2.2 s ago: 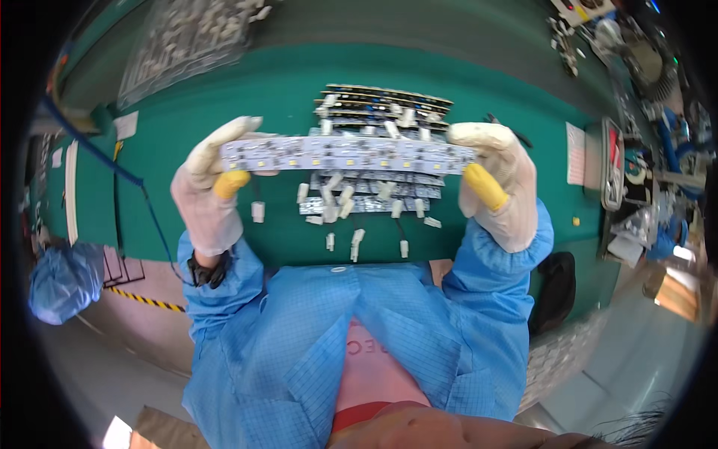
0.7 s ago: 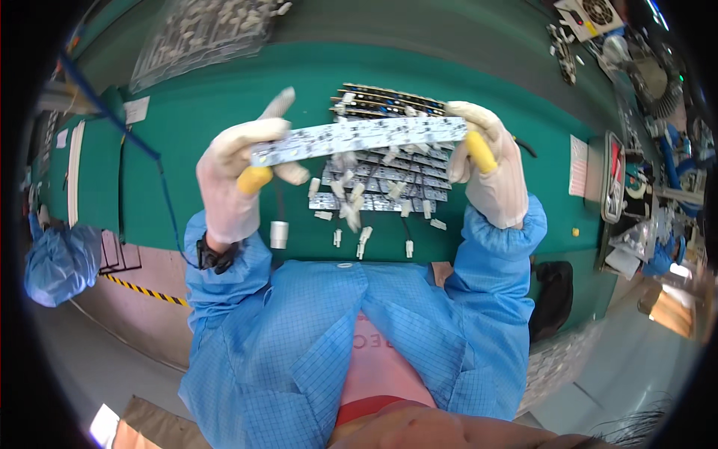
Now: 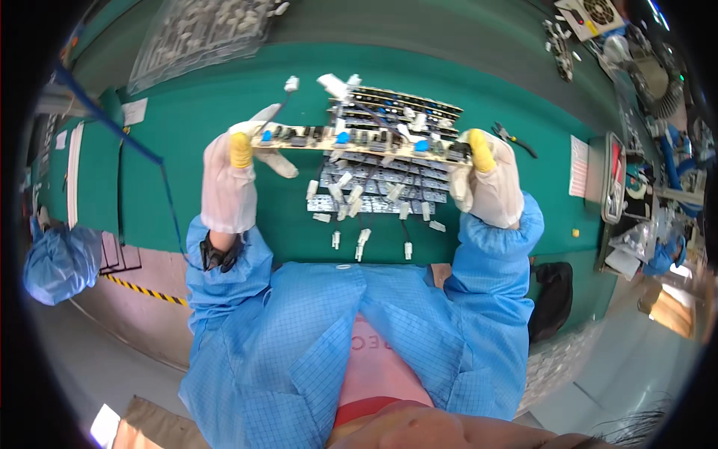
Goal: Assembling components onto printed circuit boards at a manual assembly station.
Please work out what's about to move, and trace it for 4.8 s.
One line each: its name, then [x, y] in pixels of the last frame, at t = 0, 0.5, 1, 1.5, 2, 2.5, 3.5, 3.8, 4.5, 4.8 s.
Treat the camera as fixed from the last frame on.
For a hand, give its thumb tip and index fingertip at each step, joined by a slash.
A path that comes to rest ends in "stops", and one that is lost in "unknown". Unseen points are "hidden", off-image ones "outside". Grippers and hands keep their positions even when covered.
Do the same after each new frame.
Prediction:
long white LED circuit board with wires: [359, 140] [225, 121] stops
long white LED circuit board with wires: [406, 97] [406, 97] [355, 147] [395, 155] [381, 152] [359, 148] [355, 149] [350, 140] [347, 141] [353, 144]
left hand: [245, 142]/[273, 109] [176, 122]/[181, 112] [270, 142]/[305, 115] [320, 189]/[309, 137] [289, 187]/[294, 138] [266, 171]/[263, 120] [247, 165]/[240, 112] [238, 159]/[232, 110] [232, 165]/[222, 113] [229, 149]/[240, 114]
right hand: [479, 131]/[454, 156] [467, 103]/[461, 85] [443, 167]/[451, 150] [492, 143]/[474, 126] [495, 152]/[480, 131] [474, 157]/[466, 132] [464, 171]/[458, 132] [475, 178]/[457, 120] [462, 188]/[458, 110] [501, 195]/[455, 121]

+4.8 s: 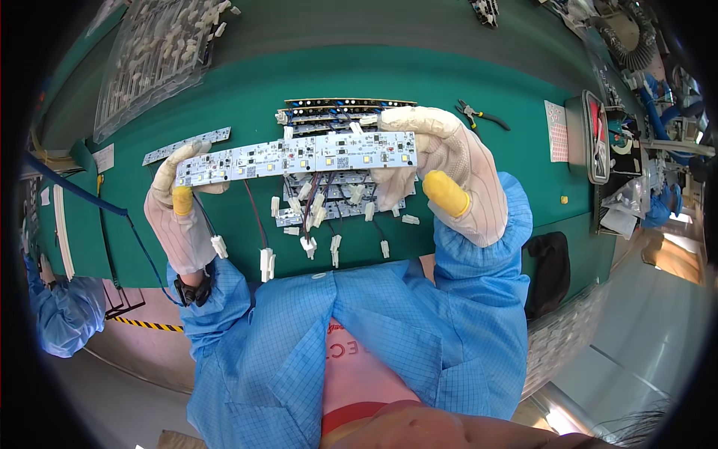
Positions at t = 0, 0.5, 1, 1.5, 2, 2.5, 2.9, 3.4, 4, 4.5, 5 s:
long white LED circuit board with wires: [296, 155] [296, 157] [300, 144] [308, 148] [297, 156] [317, 143] [302, 146] [259, 132] [182, 147] stops
left hand: [181, 185]/[192, 145] [197, 202]/[189, 148] [211, 185]/[204, 137] [216, 208]/[209, 142] [201, 147]/[203, 120] [210, 181]/[227, 152] [194, 167]/[212, 135] [170, 142]/[174, 124] [139, 147]/[135, 130] [328, 187]/[331, 136] [325, 183]/[335, 148]
right hand: [446, 189]/[394, 111] [429, 158]/[404, 101] [423, 143]/[404, 100] [423, 134]/[409, 101] [409, 198]/[379, 135] [421, 114]/[408, 127] [424, 113]/[396, 144] [388, 156]/[384, 94] outside [393, 75]/[370, 39] [372, 50]/[363, 34]

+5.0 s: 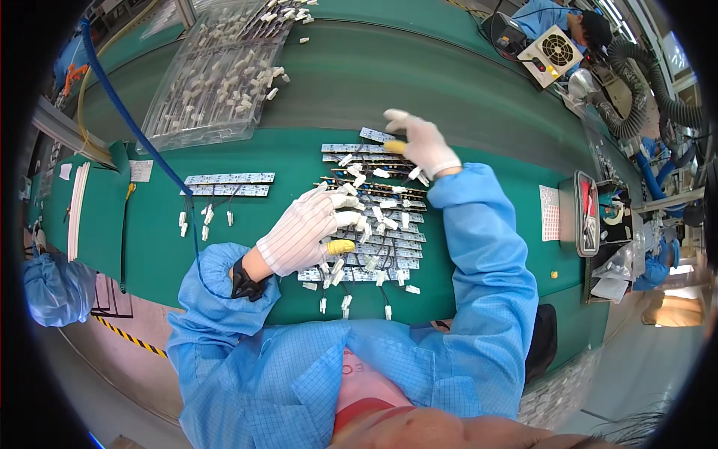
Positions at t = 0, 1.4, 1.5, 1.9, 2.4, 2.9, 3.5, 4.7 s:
short white LED circuit board: [378, 136] [360, 204] [360, 205] [351, 203] [350, 204] [344, 207] [220, 169] [217, 170]
long white LED circuit board with wires: [365, 148] [365, 148] [365, 148] [365, 148] [365, 148] [365, 148] [365, 148] [353, 206]
left hand: [347, 249]/[360, 221] [342, 235]/[339, 188] [342, 235]/[339, 187] [335, 228]/[330, 183] [332, 224]/[335, 188] [331, 222]/[335, 194] [204, 167]/[198, 152] [284, 207]/[313, 183]
right hand: [396, 138]/[390, 122] [388, 212]/[374, 183] [387, 212]/[374, 184] [376, 214]/[366, 180] [382, 196]/[369, 192] [368, 223]/[365, 192] [434, 151]/[427, 132] [446, 211]/[452, 180]

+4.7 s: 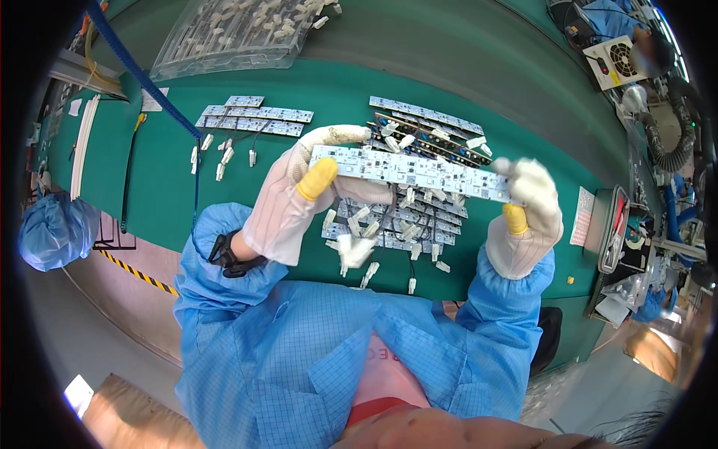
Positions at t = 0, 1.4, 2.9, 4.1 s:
long white LED circuit board with wires: [411, 171] [412, 169] [404, 180] [379, 180]
left hand: [329, 159]/[363, 132] [328, 196]/[333, 138] [312, 208]/[324, 152] [270, 175]/[270, 128]
right hand: [515, 202]/[527, 169] [525, 181]/[497, 148] [528, 208]/[506, 158] [485, 204]/[477, 172]

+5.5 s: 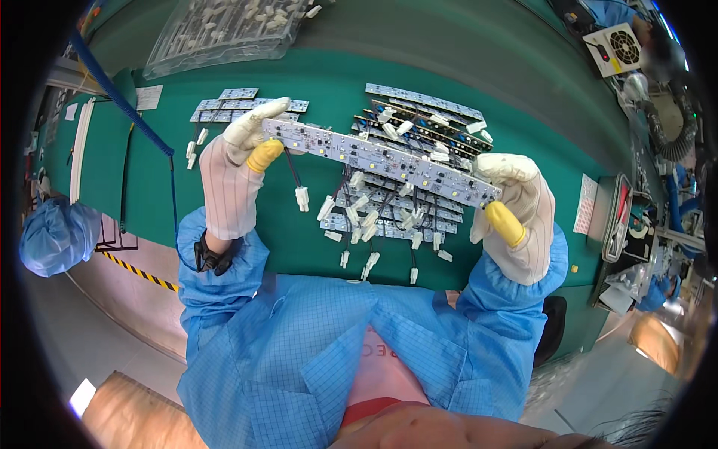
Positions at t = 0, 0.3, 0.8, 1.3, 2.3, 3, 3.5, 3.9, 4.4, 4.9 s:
long white LED circuit board with wires: [381, 158] [381, 160] [381, 155] [388, 149] [375, 137] [276, 95] [248, 123] stops
long white LED circuit board with wires: [425, 99] [425, 99] [425, 99] [425, 99] [425, 99] [425, 99] [444, 82] [469, 96] [393, 163] [402, 165]
left hand: [283, 143]/[275, 105] [283, 195]/[296, 126] [284, 122]/[286, 96] [291, 165]/[299, 129] [262, 112]/[274, 89] [265, 117]/[268, 90] [244, 152]/[248, 113] [279, 162]/[332, 103] [317, 155]/[329, 120] [321, 196]/[330, 134]
right hand: [496, 196]/[485, 158] [505, 172]/[487, 137] [491, 207]/[473, 156] [496, 149]/[476, 137] [486, 187]/[474, 143] [511, 127]/[500, 105] [504, 102]/[500, 90] [525, 137]/[528, 119] [475, 185]/[485, 150] [501, 171]/[498, 140]

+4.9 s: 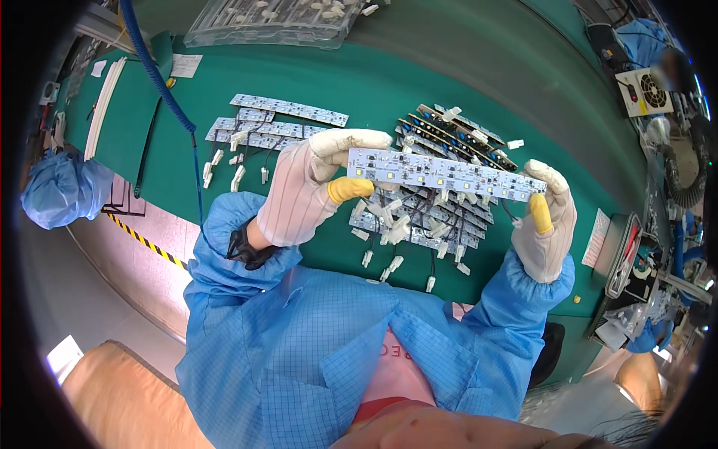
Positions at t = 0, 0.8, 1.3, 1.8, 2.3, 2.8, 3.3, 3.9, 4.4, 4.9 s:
long white LED circuit board with wires: [447, 174] [425, 174] [411, 168] [411, 166] [420, 169] [418, 162] [408, 161] [423, 156] [416, 159] [287, 80]
left hand: [371, 191]/[382, 131] [340, 179]/[346, 118] [324, 146]/[327, 99] [325, 153]/[322, 100] [346, 195]/[353, 122] [338, 177]/[346, 114] [330, 115]/[329, 89] [327, 143]/[346, 129] [308, 129]/[334, 104] [241, 76]/[254, 60]
right hand: [533, 194]/[532, 164] [529, 206]/[524, 173] [505, 218]/[513, 180] [510, 208]/[512, 176] [520, 185]/[512, 160] [520, 189]/[513, 163] [501, 219]/[498, 175] [518, 185]/[505, 174] [521, 187]/[490, 192] [532, 174]/[530, 143]

